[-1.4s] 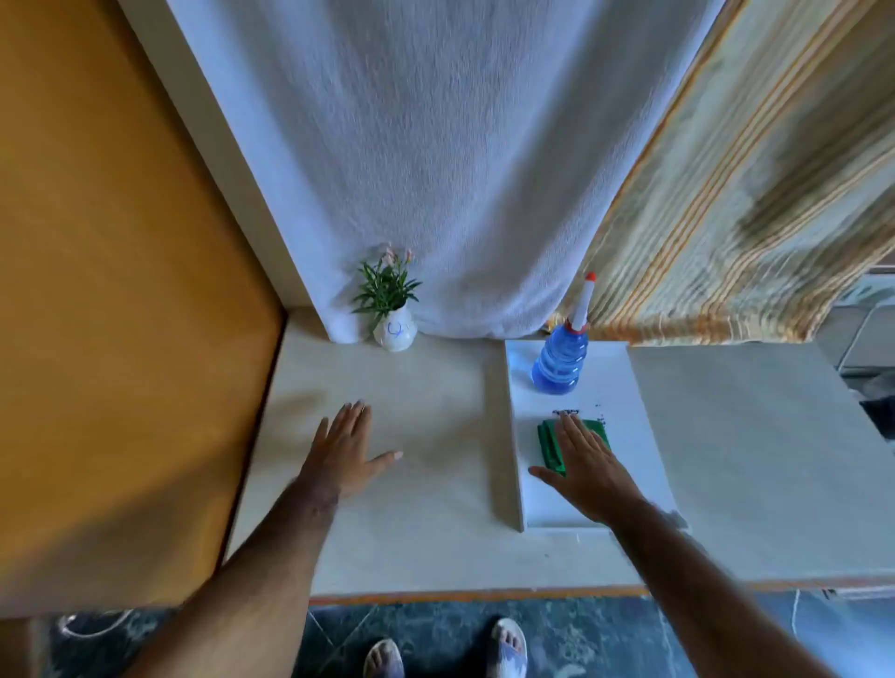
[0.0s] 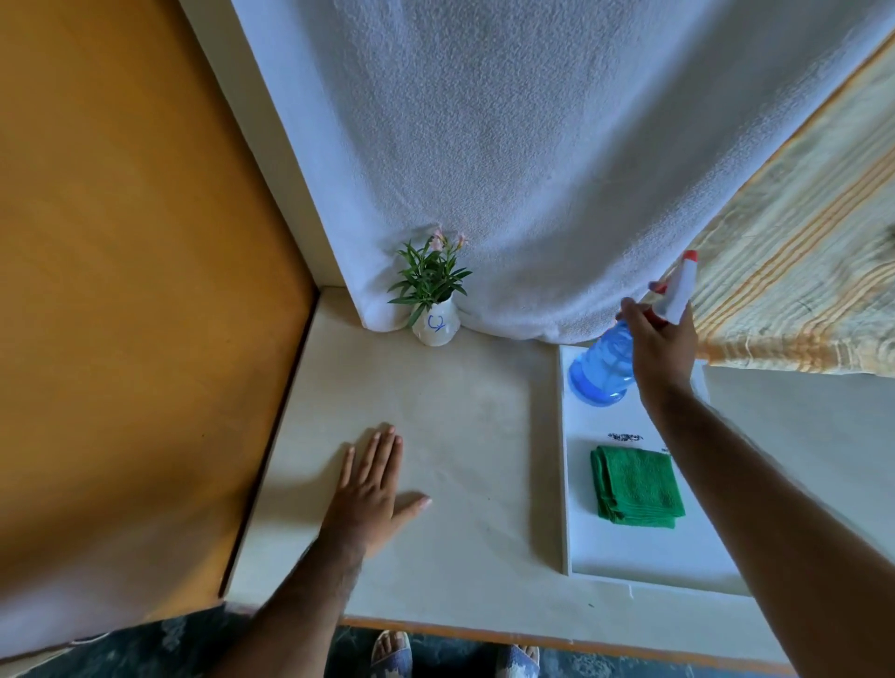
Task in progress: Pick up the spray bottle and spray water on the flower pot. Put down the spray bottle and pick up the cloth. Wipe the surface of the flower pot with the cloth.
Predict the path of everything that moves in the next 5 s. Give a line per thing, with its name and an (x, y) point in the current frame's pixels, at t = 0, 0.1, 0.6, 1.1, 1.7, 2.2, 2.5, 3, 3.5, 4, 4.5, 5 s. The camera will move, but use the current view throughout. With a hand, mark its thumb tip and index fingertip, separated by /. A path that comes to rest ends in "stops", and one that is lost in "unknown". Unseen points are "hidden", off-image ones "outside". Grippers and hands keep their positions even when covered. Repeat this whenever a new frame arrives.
blue spray bottle: (620, 350) (588, 355) (475, 413) (470, 412) (475, 419) (537, 370) (613, 352) (619, 373) (632, 366) stops
folded green cloth: (636, 485) (636, 485) (636, 485) (636, 485) (636, 485) (636, 485) (636, 485) (636, 485) (636, 485) (630, 479) (555, 440) (418, 351)
right hand: (630, 300)/(648, 292) (592, 298)/(603, 289) (442, 358)/(451, 363) (427, 344)/(445, 370) (431, 363)/(449, 372) (537, 321)/(537, 300) (634, 297)/(648, 281) (620, 316)/(646, 323) (613, 457)/(668, 402) (650, 521)/(633, 463) (578, 469)/(559, 424) (437, 358)/(413, 344)

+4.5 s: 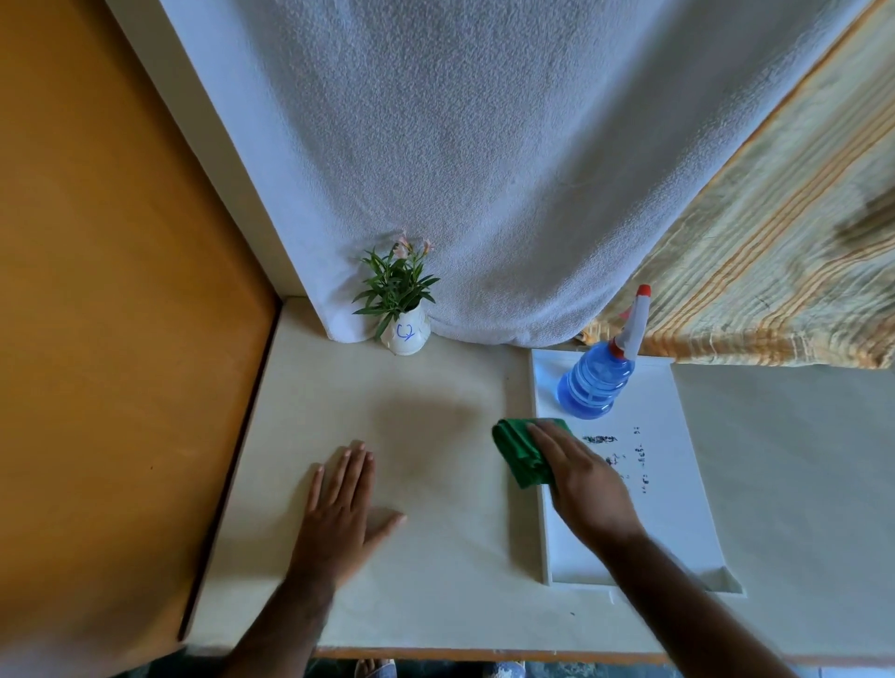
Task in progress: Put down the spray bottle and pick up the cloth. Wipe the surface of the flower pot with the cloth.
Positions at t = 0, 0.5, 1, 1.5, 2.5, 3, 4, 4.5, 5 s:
folded green cloth: (530, 449) (382, 360) (393, 353) (397, 352) (392, 358) (398, 366) (394, 345) (397, 351) (391, 355)
right hand: (554, 475)/(533, 430) (407, 369)/(381, 355) (412, 369)/(389, 356) (417, 363)/(394, 353) (424, 370)/(390, 356) (430, 378)/(396, 365) (425, 358)/(396, 341) (427, 363)/(398, 347) (421, 368)/(391, 354)

